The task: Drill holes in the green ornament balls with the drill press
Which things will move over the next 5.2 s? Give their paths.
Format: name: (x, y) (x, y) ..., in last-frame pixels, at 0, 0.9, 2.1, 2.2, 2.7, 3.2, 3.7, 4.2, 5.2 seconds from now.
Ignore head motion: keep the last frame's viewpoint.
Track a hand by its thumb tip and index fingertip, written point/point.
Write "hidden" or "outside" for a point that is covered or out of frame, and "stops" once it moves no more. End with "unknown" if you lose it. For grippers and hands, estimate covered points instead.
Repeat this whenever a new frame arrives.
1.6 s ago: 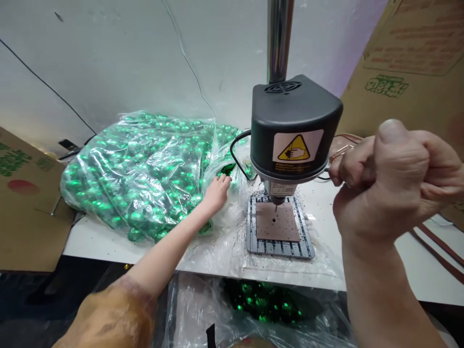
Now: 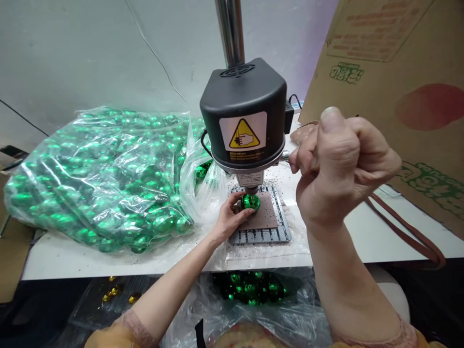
green faceted ornament ball: (251, 203) (255, 208) (255, 207) (255, 206) (260, 290) hidden hidden hidden hidden
green faceted ornament ball: hidden hidden hidden hidden hidden hidden (204, 179) (239, 199) (255, 207)
metal drill press feed lever: (287, 158) (286, 163) (289, 169) (286, 161) stops
left hand: (255, 209)/(248, 195) (261, 217)/(252, 198) (262, 216)/(252, 198) (262, 216)/(252, 198) (266, 314)/(276, 297) (194, 192)/(204, 187) (209, 182)/(208, 172) (238, 196)/(234, 189) (261, 215)/(252, 198)
right hand: (327, 115)/(325, 173) (320, 158)/(328, 198) (310, 176)/(323, 209) (316, 143)/(327, 187) (318, 94)/(323, 152) (324, 94)/(316, 156) (323, 98)/(314, 155) (327, 99)/(316, 158) (326, 116)/(325, 170)

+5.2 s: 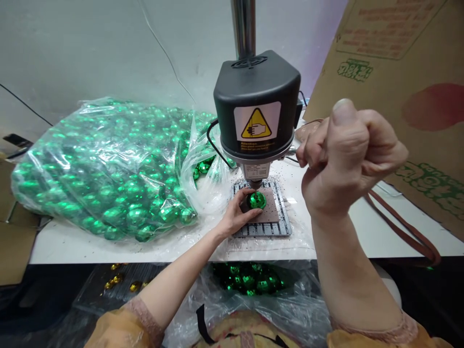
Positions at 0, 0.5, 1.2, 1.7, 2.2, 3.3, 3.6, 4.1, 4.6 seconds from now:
green faceted ornament ball: (257, 201) (257, 201) (257, 201) (257, 201) (248, 213) hidden hidden hidden hidden
green faceted ornament ball: hidden hidden hidden hidden hidden (208, 170) (227, 190) (248, 196) (256, 201)
left hand: (262, 209)/(254, 193) (262, 210)/(254, 193) (262, 210)/(254, 193) (263, 209)/(254, 192) (257, 224)/(249, 209) (213, 173)/(215, 166) (224, 185)/(223, 179) (252, 199)/(244, 188) (264, 208)/(255, 193)
right hand: (338, 107)/(333, 162) (325, 152)/(334, 188) (317, 173)/(326, 200) (325, 154)/(328, 193) (327, 78)/(334, 136) (334, 81)/(318, 142) (335, 78)/(324, 137) (338, 78)/(332, 139) (339, 82)/(330, 142)

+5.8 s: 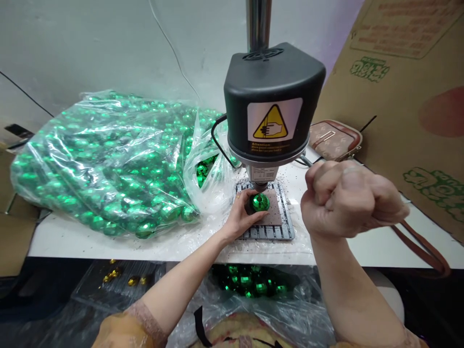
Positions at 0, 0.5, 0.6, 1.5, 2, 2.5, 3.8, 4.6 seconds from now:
green faceted ornament ball: hidden hidden hidden hidden hidden (241, 192) (259, 202) (260, 202)
left hand: (268, 212)/(258, 194) (268, 211)/(258, 194) (268, 211)/(258, 194) (240, 266)/(250, 257) (213, 177)/(210, 171) (242, 189)/(237, 182) (267, 209)/(257, 194) (266, 211)/(257, 196)
right hand: (336, 173)/(348, 206) (326, 184)/(337, 213) (322, 187)/(333, 216) (363, 100)/(340, 161) (366, 105)/(340, 167) (368, 106)/(339, 168) (364, 121)/(349, 176) (342, 170)/(344, 204)

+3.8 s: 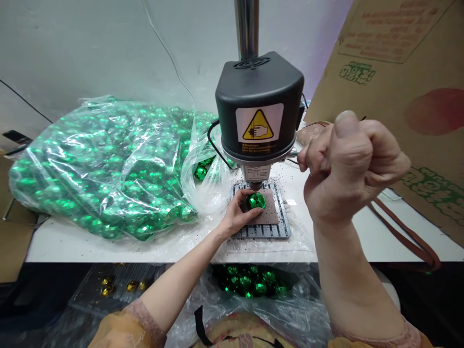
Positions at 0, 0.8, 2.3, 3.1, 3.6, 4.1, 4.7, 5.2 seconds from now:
green faceted ornament ball: hidden hidden hidden (239, 193) (250, 199) (253, 201) (257, 203) (257, 203)
left hand: (264, 209)/(254, 194) (263, 210)/(254, 196) (210, 195)/(218, 188) (241, 196)/(237, 184) (256, 204)/(249, 188) (259, 208)/(252, 191) (264, 211)/(255, 194) (264, 212)/(255, 194)
right hand: (339, 123)/(333, 173) (325, 168)/(331, 200) (343, 104)/(324, 161) (345, 107)/(324, 163) (344, 108)/(329, 162) (345, 108)/(330, 162) (338, 144)/(337, 189) (319, 166)/(329, 197)

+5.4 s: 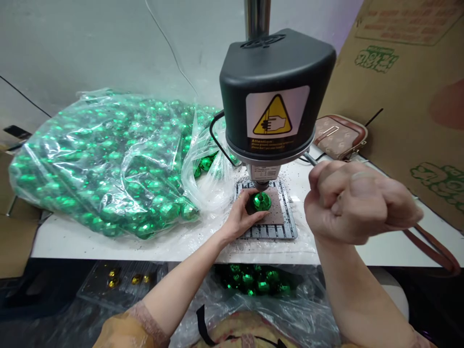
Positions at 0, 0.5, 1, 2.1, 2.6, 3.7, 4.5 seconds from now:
green faceted ornament ball: (262, 202) (262, 201) (259, 272) hidden hidden hidden hidden
green faceted ornament ball: hidden hidden hidden (216, 166) (248, 191) (261, 201) (261, 202)
metal drill press feed lever: (309, 159) (310, 163) (314, 151) (313, 150) (314, 151) (314, 154) (310, 159)
left hand: (269, 211)/(260, 192) (270, 211)/(260, 192) (269, 279)/(261, 256) (222, 171)/(218, 159) (248, 193)/(245, 181) (267, 211)/(259, 192) (268, 211)/(259, 192)
right hand: (339, 175)/(352, 209) (330, 184)/(347, 215) (380, 95)/(348, 165) (390, 108)/(346, 172) (392, 112)/(351, 174) (378, 133)/(362, 189) (346, 178)/(350, 209)

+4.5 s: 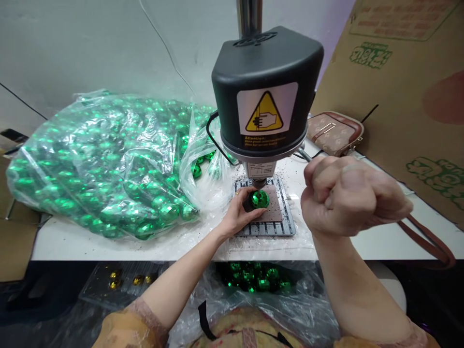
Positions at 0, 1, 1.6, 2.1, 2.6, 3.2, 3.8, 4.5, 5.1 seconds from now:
green faceted ornament ball: (260, 200) (265, 276) hidden hidden hidden hidden hidden hidden hidden
green faceted ornament ball: hidden hidden hidden (214, 169) (234, 195) (249, 191) (258, 196) (259, 199) (260, 199)
metal drill press feed lever: (304, 155) (306, 144) (305, 144) (305, 144) (304, 145) (306, 146) (307, 147) (308, 146) (305, 149)
left hand: (266, 209)/(257, 190) (271, 290)/(271, 265) (212, 172)/(214, 168) (219, 176)/(220, 165) (226, 183)/(230, 183) (254, 196)/(246, 182) (263, 206)/(257, 185) (266, 209)/(256, 191) (265, 207)/(257, 191)
right hand: (338, 172)/(343, 203) (368, 63)/(359, 140) (371, 67)/(341, 143) (372, 73)/(345, 149) (378, 76)/(342, 151) (379, 82)/(348, 156) (380, 84)/(354, 154) (377, 91)/(353, 161) (362, 127)/(348, 185)

